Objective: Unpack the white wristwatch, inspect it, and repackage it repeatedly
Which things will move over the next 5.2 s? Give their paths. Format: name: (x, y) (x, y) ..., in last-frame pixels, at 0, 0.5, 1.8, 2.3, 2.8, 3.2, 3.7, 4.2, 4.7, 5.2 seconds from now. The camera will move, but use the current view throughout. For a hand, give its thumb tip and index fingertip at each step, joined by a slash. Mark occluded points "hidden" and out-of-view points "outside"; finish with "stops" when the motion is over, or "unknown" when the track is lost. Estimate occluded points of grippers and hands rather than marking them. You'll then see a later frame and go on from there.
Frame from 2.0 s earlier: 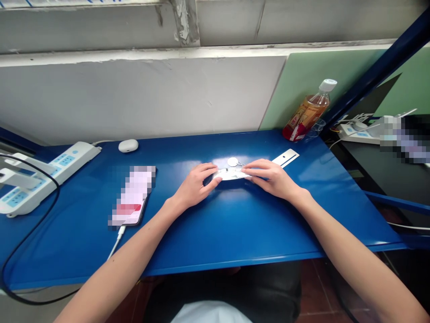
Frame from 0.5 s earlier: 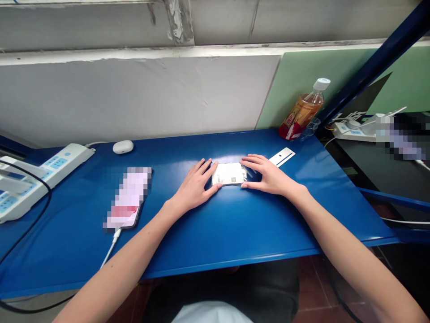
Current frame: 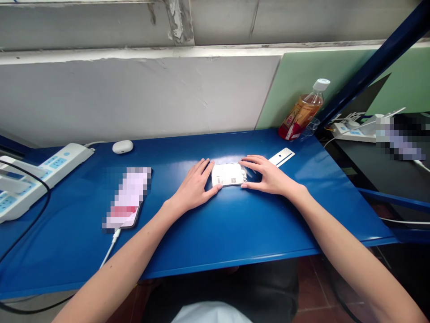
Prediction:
white wristwatch: hidden hidden hidden hidden (239, 173) (246, 174) (246, 175) (249, 171) (268, 163) (280, 155)
left hand: (221, 186)/(215, 162) (220, 187)/(218, 163) (218, 187)/(217, 167) (222, 187)/(217, 164) (221, 187)/(217, 166) (220, 187)/(217, 168) (221, 188)/(218, 167) (220, 187)/(218, 171) (219, 188)/(218, 171) (225, 183)/(220, 157)
right hand: (242, 187)/(237, 164) (240, 183)/(238, 166) (247, 171)/(244, 168) (244, 181)/(238, 172) (243, 180)/(238, 173) (254, 179)/(250, 174) (243, 183)/(238, 171) (250, 179)/(244, 170) (270, 165)/(268, 161) (289, 144)/(281, 151)

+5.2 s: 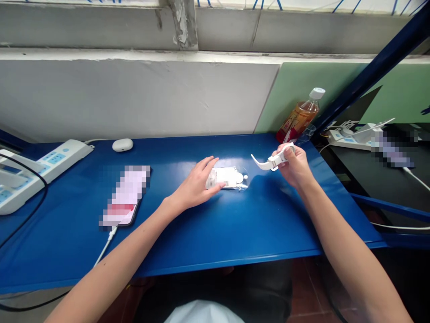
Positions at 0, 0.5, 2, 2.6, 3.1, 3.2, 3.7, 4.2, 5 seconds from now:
white wristwatch: (277, 159) (259, 163) (233, 161) (234, 161) (234, 161) (234, 161) (236, 159) stops
clear plastic pouch with white leaflet: (226, 178) (214, 174) stops
left hand: (223, 184)/(219, 159) (246, 190)/(248, 183) (241, 178)/(253, 190) (240, 179)/(253, 193) (237, 181)/(252, 192) (237, 181)/(252, 190) (230, 171)/(254, 182) (224, 169)/(252, 181) (225, 173)/(249, 183)
right hand: (286, 148)/(279, 155) (262, 162)/(251, 166) (227, 158)/(217, 156) (235, 147)/(218, 152) (237, 145)/(218, 152) (242, 142)/(217, 153) (252, 136)/(221, 152) (255, 134)/(222, 153) (252, 136)/(222, 155)

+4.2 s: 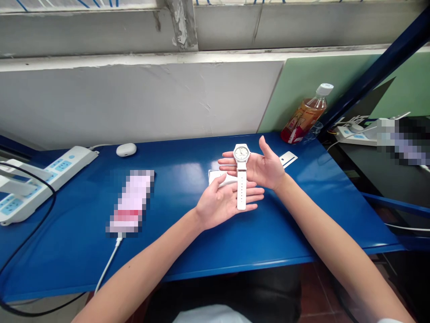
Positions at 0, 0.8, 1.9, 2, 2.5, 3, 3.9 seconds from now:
left hand: (229, 173)/(258, 184) (229, 176)/(255, 185) (241, 183)/(261, 199) (242, 184)/(262, 197) (246, 188)/(257, 186) stops
right hand: (260, 135)/(226, 155) (256, 137)/(225, 157) (239, 163)/(225, 160) (238, 162)/(225, 159) (239, 156)/(226, 157) (249, 143)/(225, 156) (250, 142)/(224, 157)

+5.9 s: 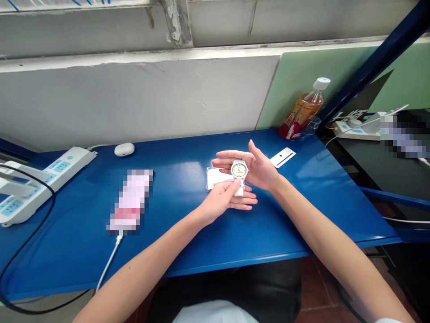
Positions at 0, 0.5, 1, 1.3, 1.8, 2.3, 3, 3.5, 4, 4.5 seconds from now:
white wristwatch: (239, 171) (241, 173) (239, 169) (222, 160) (234, 173) (253, 166) (246, 175) (242, 178) (243, 178) hidden
clear plastic pouch with white leaflet: (217, 178) (217, 178) (217, 178) (217, 178) (217, 178) (232, 176) (231, 179) stops
left hand: (245, 178)/(252, 191) (247, 179)/(254, 191) (242, 177)/(248, 182) (222, 170)/(226, 165) (232, 180)/(233, 163) (225, 186)/(223, 166) (227, 190)/(226, 170) (226, 190)/(225, 171) (227, 190)/(226, 171) (227, 189)/(228, 173)
right hand: (247, 137)/(219, 156) (257, 135)/(222, 157) (255, 138)/(226, 153) (259, 149)/(245, 151) (241, 171)/(236, 169) (257, 165)/(255, 167) (251, 171)/(251, 167) (244, 178)/(242, 176) (254, 175)/(244, 174) (252, 181)/(235, 164)

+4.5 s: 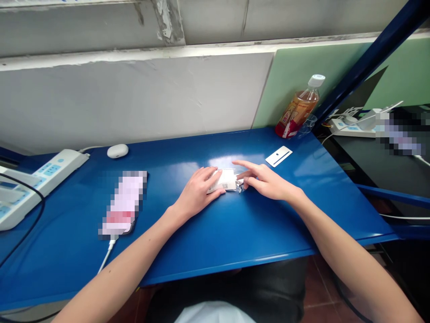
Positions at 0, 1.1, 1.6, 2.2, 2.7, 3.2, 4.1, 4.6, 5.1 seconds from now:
white wristwatch: hidden hidden hidden hidden hidden hidden hidden (240, 173) (234, 181)
clear plastic pouch with white leaflet: (226, 180) (227, 180) (226, 180) (227, 180) (225, 180) (227, 180) (232, 173) (236, 176) (234, 186)
left hand: (223, 190)/(224, 174) (223, 192)/(225, 171) (224, 193)/(225, 171) (224, 192)/(224, 171) (224, 192)/(224, 172) (222, 190)/(223, 171) (220, 187)/(224, 168) (221, 188)/(219, 161) (229, 207)/(229, 166)
right hand: (248, 181)/(231, 164) (245, 174)/(236, 170) (241, 180)/(233, 179) (243, 181)/(233, 181) (239, 190)/(232, 178) (239, 179)/(232, 179) (249, 169)/(241, 167) (247, 161)/(245, 163) (237, 168)/(236, 172)

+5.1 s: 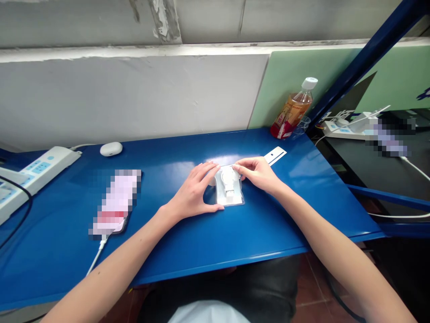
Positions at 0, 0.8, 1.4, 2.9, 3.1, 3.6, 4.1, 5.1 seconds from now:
left hand: (223, 207)/(223, 165) (223, 207)/(220, 168) (223, 210)/(219, 166) (218, 201)/(218, 167) (215, 193)/(217, 166) (219, 196)/(218, 171) (219, 199)/(215, 171) (218, 203)/(213, 171)
right hand: (232, 167)/(231, 172) (241, 203)/(231, 168) (240, 204)/(233, 166) (241, 188)/(233, 168) (242, 183)/(237, 165) (240, 186)/(235, 167) (244, 195)/(235, 170) (245, 197)/(238, 169)

